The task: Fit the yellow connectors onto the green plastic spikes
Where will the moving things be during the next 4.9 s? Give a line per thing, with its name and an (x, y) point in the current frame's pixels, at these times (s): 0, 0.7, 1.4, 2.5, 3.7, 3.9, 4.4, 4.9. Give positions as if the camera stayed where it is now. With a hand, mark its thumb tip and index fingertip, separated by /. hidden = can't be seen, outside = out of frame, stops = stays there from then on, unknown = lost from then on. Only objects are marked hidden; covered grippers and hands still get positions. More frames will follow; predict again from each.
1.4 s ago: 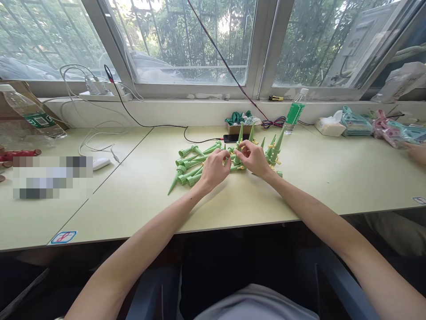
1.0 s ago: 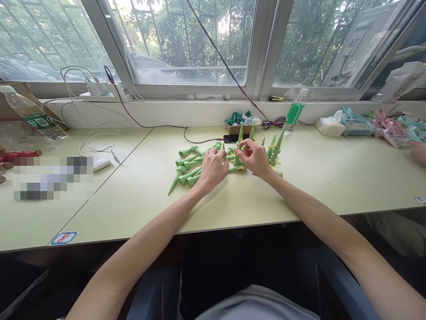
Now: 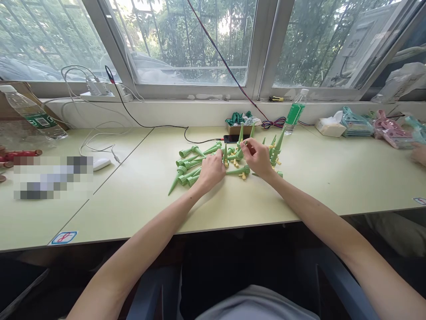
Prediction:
green plastic spike: hidden hidden hidden (218, 146) (225, 148) stops
left hand: (221, 164)/(225, 159) (220, 162)/(224, 157) (216, 162)/(216, 159) (215, 144)/(219, 143) (232, 151)/(224, 142) (233, 152)/(224, 144) stops
right hand: (241, 143)/(244, 151) (242, 145)/(249, 154) (238, 148)/(242, 146) (229, 156)/(231, 157) (230, 159)/(235, 162) (230, 159)/(234, 161) (230, 160)/(238, 165) (230, 160)/(238, 167)

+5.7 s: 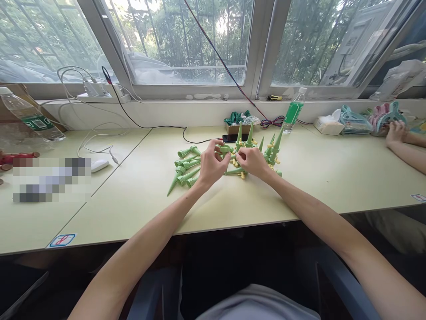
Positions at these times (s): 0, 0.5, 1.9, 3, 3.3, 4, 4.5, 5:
right hand: (236, 154)/(242, 161) (240, 156)/(243, 160) (236, 163)/(242, 165) (240, 152)/(243, 159) (246, 158)/(249, 162) (251, 158)/(252, 161) (247, 164)/(249, 167) (249, 170)/(255, 167)

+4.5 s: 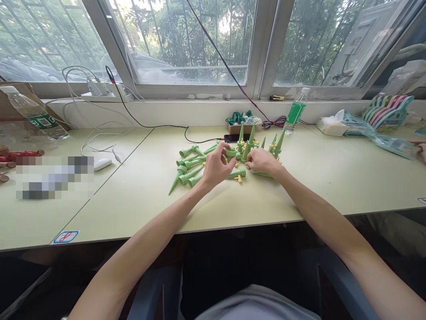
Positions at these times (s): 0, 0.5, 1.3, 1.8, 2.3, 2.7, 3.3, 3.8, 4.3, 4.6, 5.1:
left hand: (236, 158)/(232, 152) (236, 159)/(232, 153) (236, 160)/(232, 154) (234, 158)/(230, 152) (232, 154)/(223, 149) (233, 150)/(225, 157) (235, 147)/(225, 157) (236, 149)/(229, 156) (237, 152)/(230, 155) (238, 152)/(229, 157) (238, 151)/(226, 157)
right hand: (249, 164)/(251, 167) (250, 170)/(256, 167) (255, 167)/(256, 168) (236, 152)/(238, 156) (233, 152)/(235, 157) (233, 152)/(230, 157) (233, 151)/(229, 154) (236, 146)/(236, 153) (235, 147)/(236, 155) stops

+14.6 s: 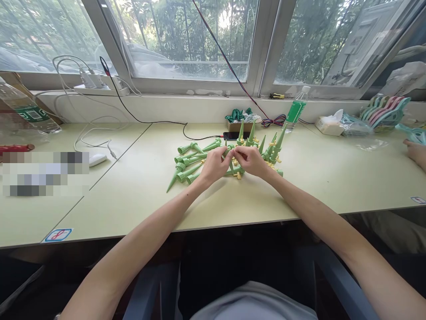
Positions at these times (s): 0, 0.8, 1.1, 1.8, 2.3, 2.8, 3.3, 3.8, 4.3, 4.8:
green plastic spike: (231, 160) (231, 160) (231, 160) (232, 158) (232, 152) (231, 150) stops
right hand: (234, 153)/(242, 161) (233, 152)/(243, 160) (233, 151)/(241, 160) (234, 150)/(241, 159) (236, 147)/(240, 156) (235, 146)/(240, 155) (237, 146)/(238, 153) (238, 143)/(243, 152) stops

